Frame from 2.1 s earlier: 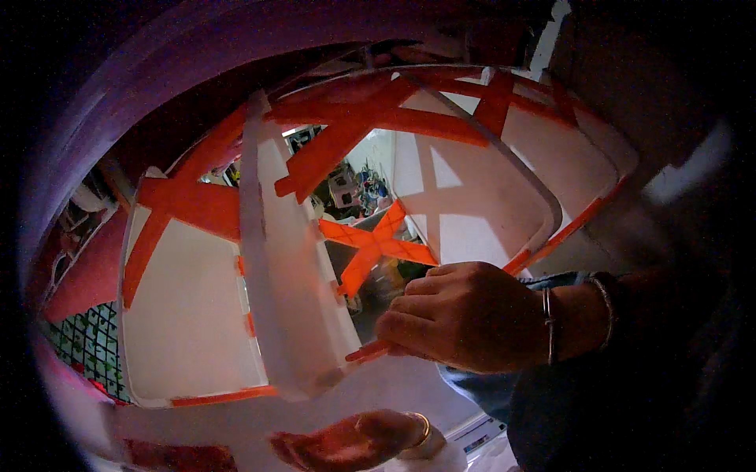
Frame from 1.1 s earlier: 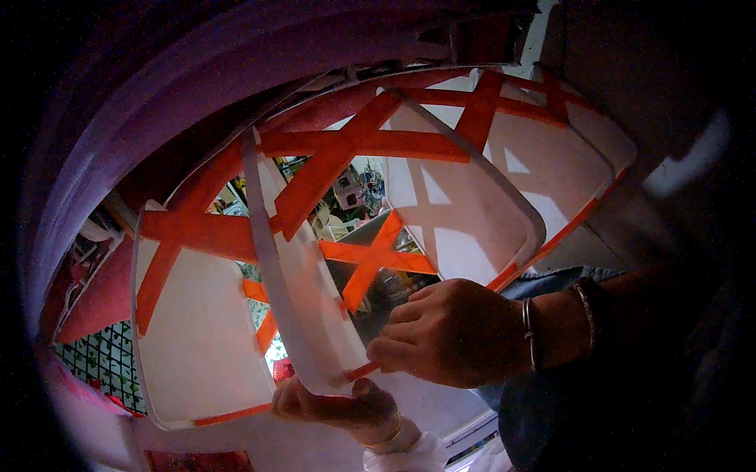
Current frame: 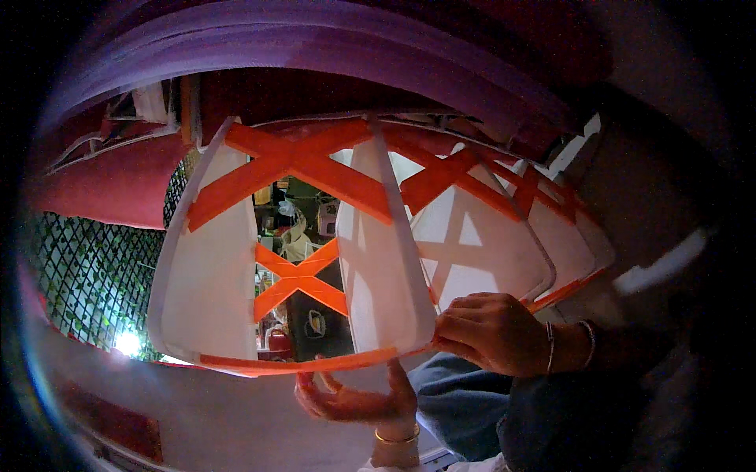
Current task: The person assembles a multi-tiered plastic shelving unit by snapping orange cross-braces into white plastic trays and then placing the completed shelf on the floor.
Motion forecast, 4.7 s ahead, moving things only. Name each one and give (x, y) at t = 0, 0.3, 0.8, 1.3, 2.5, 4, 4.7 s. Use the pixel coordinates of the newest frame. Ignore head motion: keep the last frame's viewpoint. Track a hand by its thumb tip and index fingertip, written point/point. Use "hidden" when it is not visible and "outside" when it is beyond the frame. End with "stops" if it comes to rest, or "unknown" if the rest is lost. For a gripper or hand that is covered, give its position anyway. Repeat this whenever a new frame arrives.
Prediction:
white plastic shelving unit with orange cross-braces: (402, 248) (403, 257) (415, 251) (459, 248) (450, 255) (419, 258) (425, 262)
left hand: (393, 354)/(304, 385) (388, 355)/(327, 360) (380, 364)/(317, 372) (376, 358)/(345, 341) (432, 387)/(408, 382) (452, 341)/(444, 320) (417, 338)/(444, 332)
right hand: (435, 352)/(434, 333) (439, 347)/(441, 335) (438, 350)/(437, 332) (437, 346)/(445, 336) (517, 313)/(511, 308) (520, 307)/(507, 301) (509, 327)/(513, 322)

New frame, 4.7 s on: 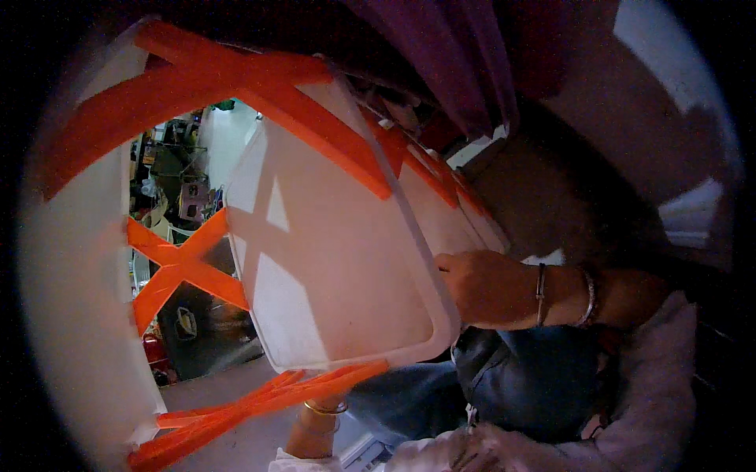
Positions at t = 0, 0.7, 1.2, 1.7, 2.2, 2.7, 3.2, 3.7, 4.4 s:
white plastic shelving unit with orange cross-braces: (331, 242) (330, 226) (339, 226) (346, 227) (385, 192) (348, 207) (371, 228) (398, 247) (382, 244)
left hand: (323, 333)/(349, 322) (326, 357)/(315, 349) (357, 363)/(297, 378) (384, 348)/(349, 332) (388, 309)/(366, 300) (381, 301)/(357, 328) (364, 341)/(317, 375) (281, 433)/(230, 448) (282, 320)/(223, 299)
right hand: (448, 307)/(451, 301) (434, 299)/(417, 257) (403, 339)/(390, 321) (400, 339)/(392, 321) (452, 194)/(453, 138) (367, 146)/(336, 94) (371, 181)/(359, 108) (347, 298)/(341, 244) (334, 290)/(324, 262)

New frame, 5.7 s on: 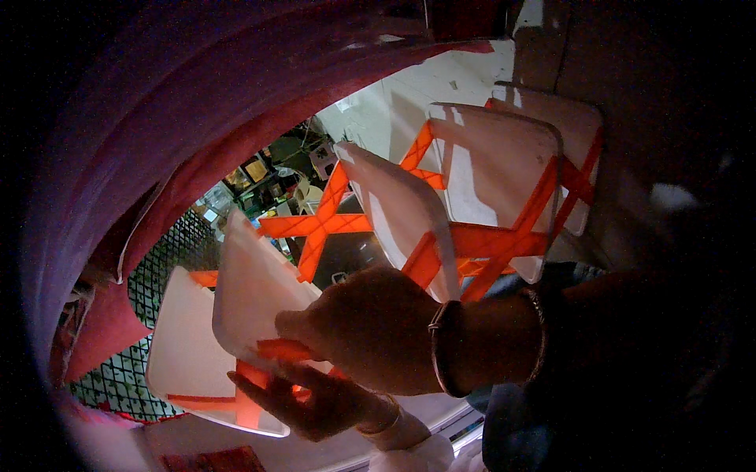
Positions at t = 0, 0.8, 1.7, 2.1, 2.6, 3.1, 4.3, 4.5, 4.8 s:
white plastic shelving unit with orange cross-braces: (396, 236) (383, 246) (387, 239) (386, 240) (393, 236) (375, 253) (280, 333) (280, 331) (282, 325)
left hand: (268, 360)/(232, 371) (265, 367)/(232, 383) (267, 371)/(237, 381) (269, 371)/(241, 373) (274, 369)/(249, 372) (306, 374)/(275, 388) (363, 359)/(330, 359) (358, 359)/(318, 365) (360, 353)/(318, 360)
right hand: (317, 347)/(308, 329) (306, 359)/(303, 339) (315, 359)/(307, 340) (317, 352)/(308, 336) (320, 349)/(308, 332) (316, 360)/(304, 332) (306, 334)/(250, 334) (314, 322)/(249, 330) (321, 321)/(255, 328)

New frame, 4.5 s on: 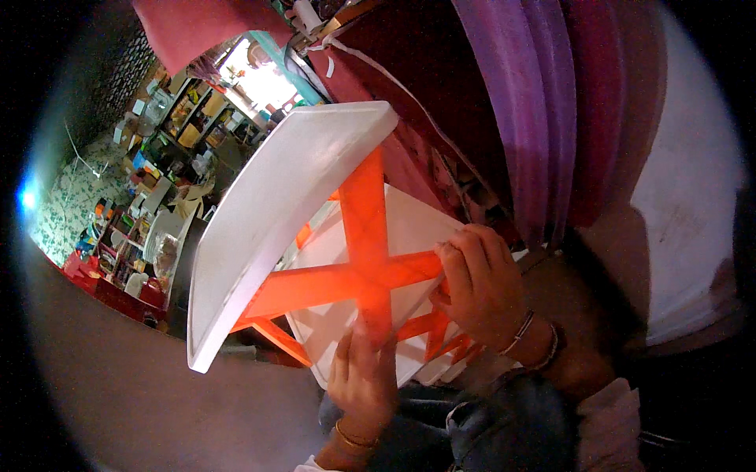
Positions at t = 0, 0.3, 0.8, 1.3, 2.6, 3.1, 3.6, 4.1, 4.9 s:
white plastic shelving unit with orange cross-braces: (354, 265) (354, 264) (344, 269) (367, 259) (337, 260) (345, 262) (354, 267) (356, 257) (383, 248)
left hand: (385, 341)/(364, 319) (387, 337)/(355, 317) (378, 386)/(343, 368) (298, 338)/(306, 321) (393, 346)/(370, 325) (400, 353)/(385, 330) (453, 383)/(450, 365) (445, 358)/(437, 334) (475, 344)/(465, 318)
right hand: (444, 282)/(443, 245) (443, 285)/(442, 247) (461, 292)/(465, 235) (460, 299)/(487, 235) (380, 283)/(385, 215) (388, 262)/(396, 229) (438, 218)/(441, 188) (424, 231)/(446, 180) (488, 182)/(475, 179)

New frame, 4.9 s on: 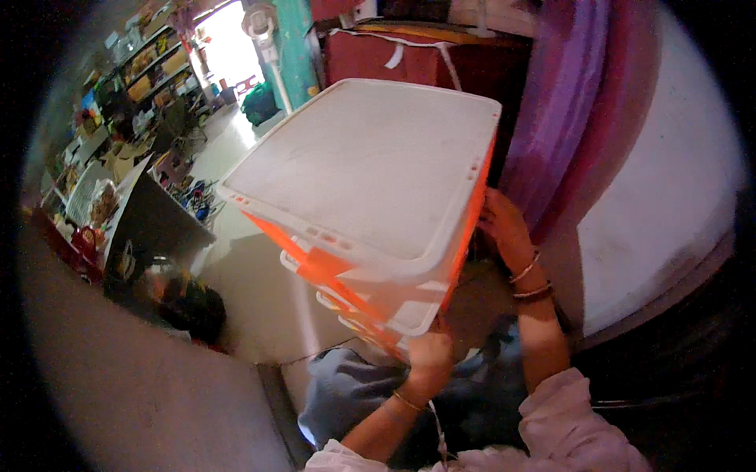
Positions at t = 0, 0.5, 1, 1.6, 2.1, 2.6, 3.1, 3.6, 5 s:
white plastic shelving unit with orange cross-braces: (378, 236) (322, 254) (312, 264) (314, 277) (429, 241) (483, 248) (541, 278) (529, 245) (519, 214)
left hand: (446, 332)/(439, 308) (296, 327)/(292, 319) (353, 356)/(344, 351) (302, 370)/(300, 360) (347, 317)/(348, 309) (384, 294)/(389, 286) (482, 321)/(458, 318) (487, 282)/(472, 264) (470, 305)/(464, 293)
right hand: (495, 195)/(479, 191) (461, 297)/(442, 304) (393, 258)/(396, 240) (408, 319)/(411, 313) (534, 286)/(516, 259) (559, 312)/(552, 283) (585, 333)/(590, 316) (557, 295)/(552, 288) (533, 270)/(539, 261)

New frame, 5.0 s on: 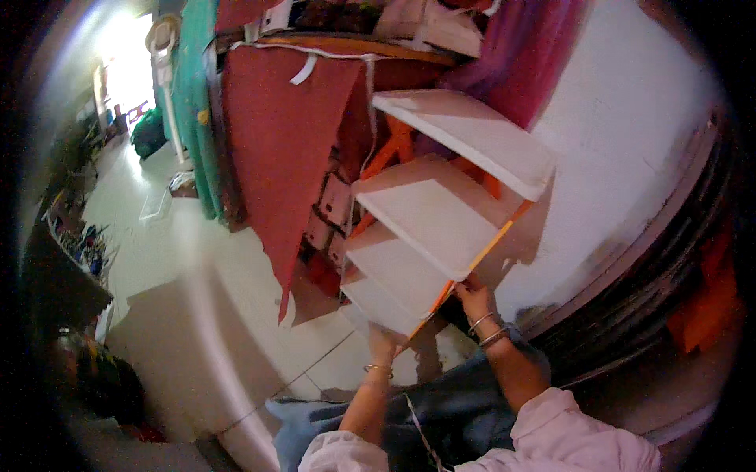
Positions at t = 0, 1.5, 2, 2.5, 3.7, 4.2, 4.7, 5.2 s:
white plastic shelving unit with orange cross-braces: (431, 230) (437, 255) (438, 257) (442, 263) (455, 217) (460, 188) (453, 182) (438, 212)
left hand: (396, 330)/(387, 319) (407, 331)/(402, 338) (384, 292)/(374, 285) (440, 281)/(443, 282) (440, 238)/(430, 227) (473, 255)/(450, 234) (471, 233)/(439, 215) (443, 273)/(431, 263)
right hand: (455, 283)/(459, 273) (432, 286)/(436, 265) (439, 291)/(447, 260) (463, 359)/(459, 326) (440, 280)/(456, 262) (444, 290)/(456, 276) (454, 261)/(458, 255) (456, 275)/(464, 267)

